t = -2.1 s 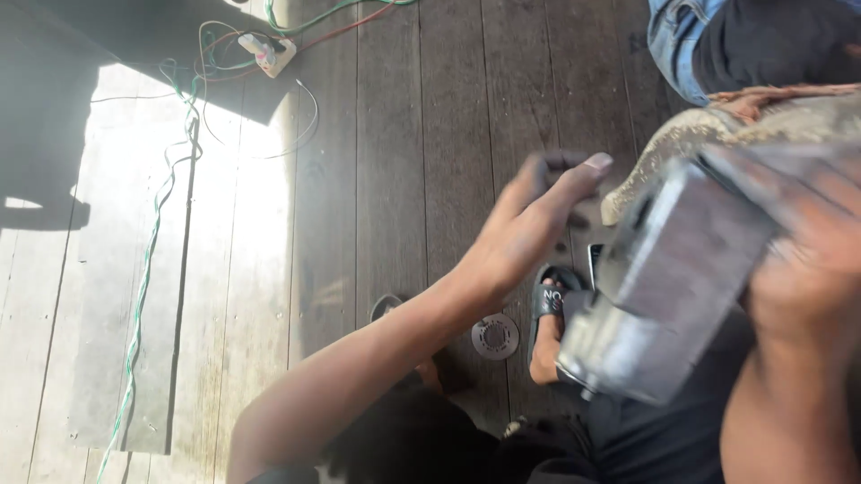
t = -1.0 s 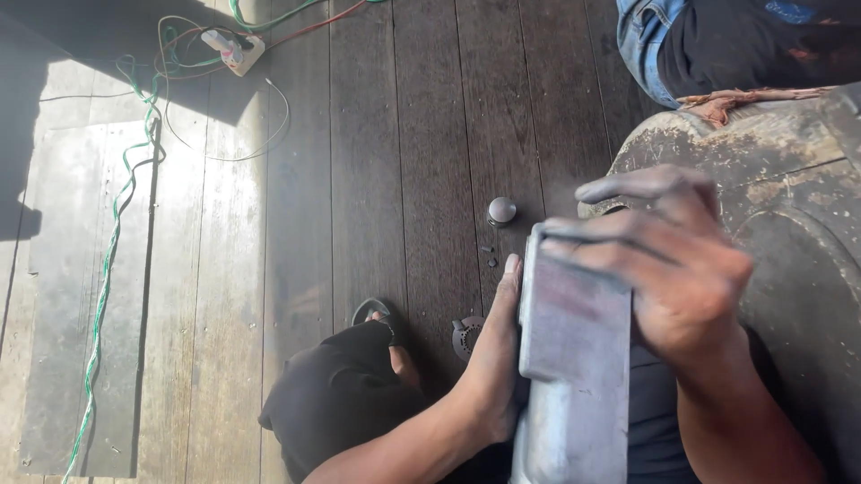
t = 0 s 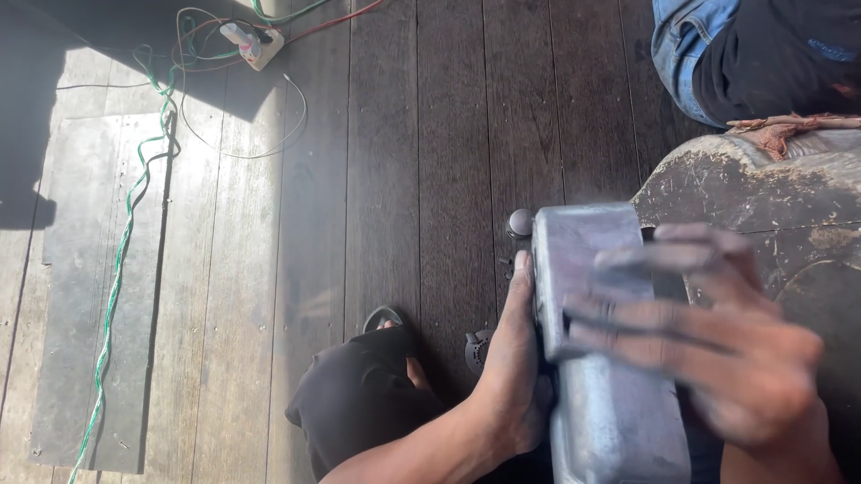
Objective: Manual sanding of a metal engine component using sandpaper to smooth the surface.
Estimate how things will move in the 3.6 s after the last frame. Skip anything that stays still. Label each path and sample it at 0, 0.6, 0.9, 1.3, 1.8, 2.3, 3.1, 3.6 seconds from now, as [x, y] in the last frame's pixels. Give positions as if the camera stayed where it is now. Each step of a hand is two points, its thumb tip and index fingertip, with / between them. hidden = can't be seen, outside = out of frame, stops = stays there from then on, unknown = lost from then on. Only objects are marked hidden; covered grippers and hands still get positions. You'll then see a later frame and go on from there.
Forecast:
silver metal engine housing: [608, 352] [605, 362] [605, 367] [601, 370] [576, 349] [559, 355] [541, 348] [494, 331]
small dark sandpaper piece: [579, 329] [615, 261] [573, 294] [606, 269] [626, 262] [608, 267] [545, 268] [491, 265]
left hand: [515, 262]/[562, 268] [522, 263]/[560, 271] [523, 269]/[572, 282] [526, 277]/[561, 280] [505, 275]/[545, 269] [495, 268]/[551, 275] [461, 271]/[508, 274] [421, 271]/[471, 266]
right hand: [620, 353]/[584, 340] [631, 307]/[608, 287] [658, 317]/[576, 302] [633, 301]/[599, 284] [640, 292]/[618, 280] [613, 306]/[597, 277] [599, 263]/[610, 235] [590, 305]/[633, 282]

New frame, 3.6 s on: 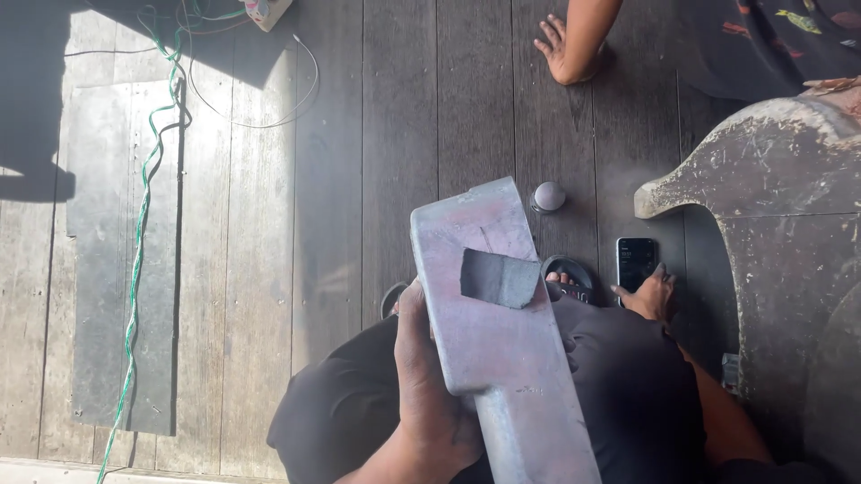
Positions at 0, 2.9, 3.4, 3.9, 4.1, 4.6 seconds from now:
silver metal engine housing: [500, 356] [536, 344] [553, 337] [587, 326] [589, 348] [571, 348]
small dark sandpaper piece: [499, 278] [540, 253] [565, 247] [607, 230] [601, 266] [559, 259]
left hand: [417, 288]/[477, 276] [464, 275]/[561, 238] [489, 265]/[585, 240] [503, 254]/[572, 229] [498, 259]/[573, 228] [494, 262]/[557, 255]

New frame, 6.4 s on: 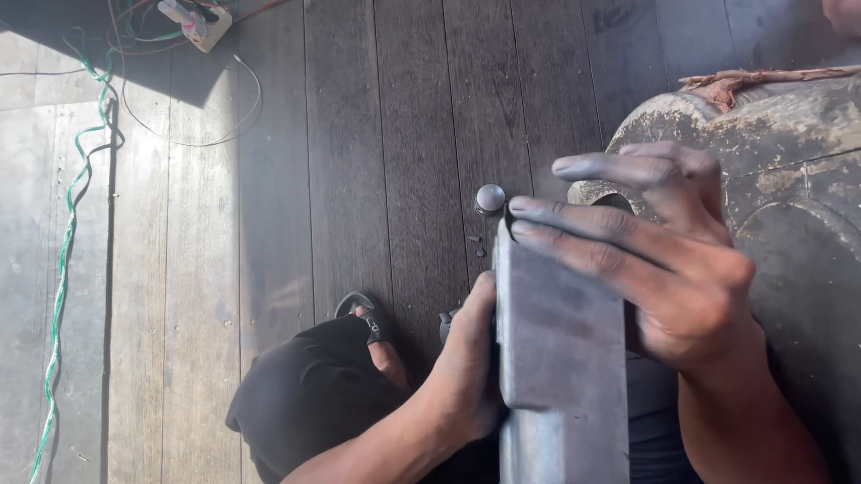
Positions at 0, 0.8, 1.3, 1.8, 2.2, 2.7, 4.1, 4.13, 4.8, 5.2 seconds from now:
silver metal engine housing: [562, 379] [548, 376] [536, 350] [530, 355] [521, 353] [527, 353] [550, 387] stops
small dark sandpaper piece: [518, 223] [500, 281] [506, 261] [525, 218] [492, 265] [488, 289] [589, 245] [585, 243] [535, 224] [521, 222]
left hand: [490, 271]/[547, 276] [482, 266]/[535, 265] [461, 254]/[529, 257] [460, 258]/[524, 267] [450, 261]/[519, 266] [451, 255]/[506, 246] [509, 271]/[556, 256] [510, 269]/[559, 256] [502, 278]/[542, 245] [496, 277]/[506, 252]
right hand: [532, 274]/[511, 247] [520, 321]/[483, 298] [513, 281]/[498, 268] [532, 275]/[504, 254] [501, 309]/[481, 288] [517, 318]/[483, 291] [565, 260]/[594, 260] [566, 261]/[595, 260] [538, 267]/[542, 235] [532, 274]/[528, 238]

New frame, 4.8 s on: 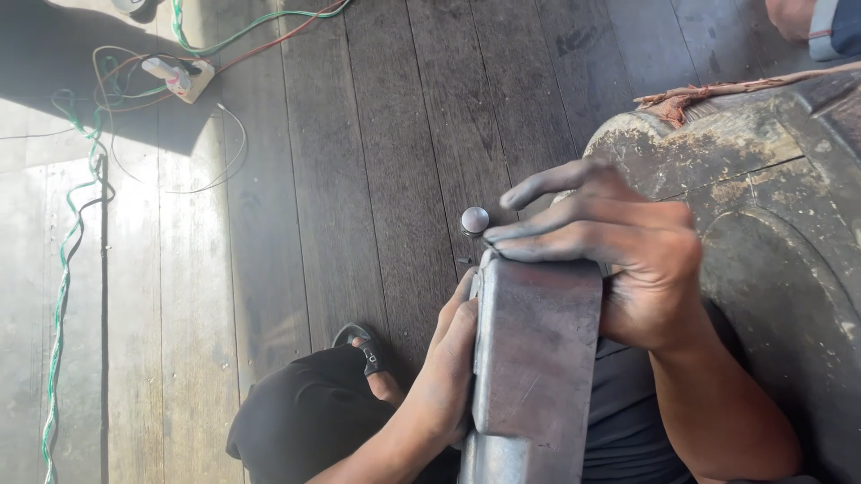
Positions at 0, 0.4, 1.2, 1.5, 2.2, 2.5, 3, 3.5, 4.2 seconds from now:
silver metal engine housing: [531, 401] [537, 395] [525, 396] [534, 407] [558, 405] [571, 406] [565, 375] [529, 352] [485, 304]
small dark sandpaper piece: [500, 247] [489, 246] [501, 244] [506, 273] [584, 274] [601, 292] [603, 328] [576, 321] [558, 282]
left hand: [479, 299]/[517, 264] [475, 298]/[486, 272] [479, 296]/[529, 305] [487, 322]/[535, 344] [511, 332]/[537, 314] [522, 367]/[534, 306] [533, 388]/[514, 283] [530, 379]/[482, 271] [513, 343]/[417, 242]
right hand: [507, 287]/[507, 258] [503, 294]/[495, 261] [540, 313]/[508, 259] [643, 330]/[529, 287] [613, 296]/[602, 287] [627, 316]/[617, 302] [618, 354]/[630, 330] [593, 335]/[589, 314] [595, 290]/[571, 289]

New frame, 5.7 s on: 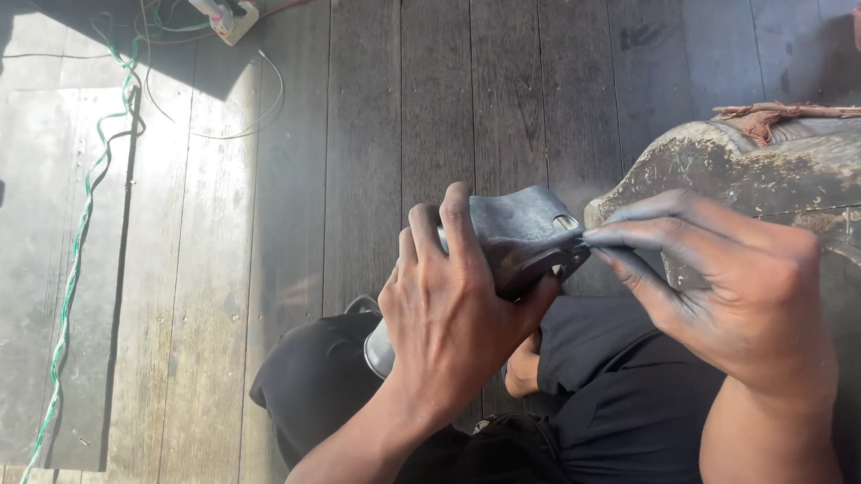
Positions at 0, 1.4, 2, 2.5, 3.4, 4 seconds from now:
silver metal engine housing: [491, 262] [514, 229] [502, 218] [537, 294] [512, 316] [544, 320]
small dark sandpaper piece: [587, 239] [583, 255] [572, 263] [610, 218] [594, 211] [584, 208]
left hand: [551, 278]/[453, 187] [541, 252]/[453, 186] [520, 246]/[437, 182] [500, 238]/[492, 200] [474, 242]/[514, 251] [490, 232]/[538, 233]
right hand: [612, 259]/[606, 227] [590, 269]/[615, 266] [567, 276]/[598, 278] [599, 237]/[642, 213] [597, 240]/[609, 217] [611, 244]/[590, 208]

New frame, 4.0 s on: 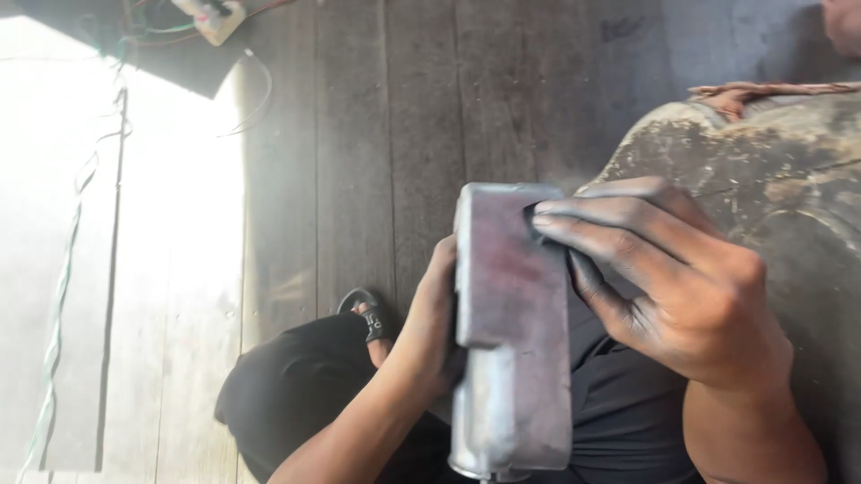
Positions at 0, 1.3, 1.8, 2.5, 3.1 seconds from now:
silver metal engine housing: [514, 329] [529, 336] [542, 350] [504, 357] [529, 361]
small dark sandpaper piece: [541, 223] [537, 251] [513, 235] [545, 229] [557, 263]
left hand: [457, 243]/[509, 241] [463, 253]/[512, 244] [478, 253]/[528, 268] [467, 261]/[517, 273] [501, 290]/[544, 298]
right hand: [570, 258]/[545, 224] [523, 248]/[530, 262] [514, 264]/[518, 258] [541, 260]/[559, 257] [594, 291]/[565, 282]

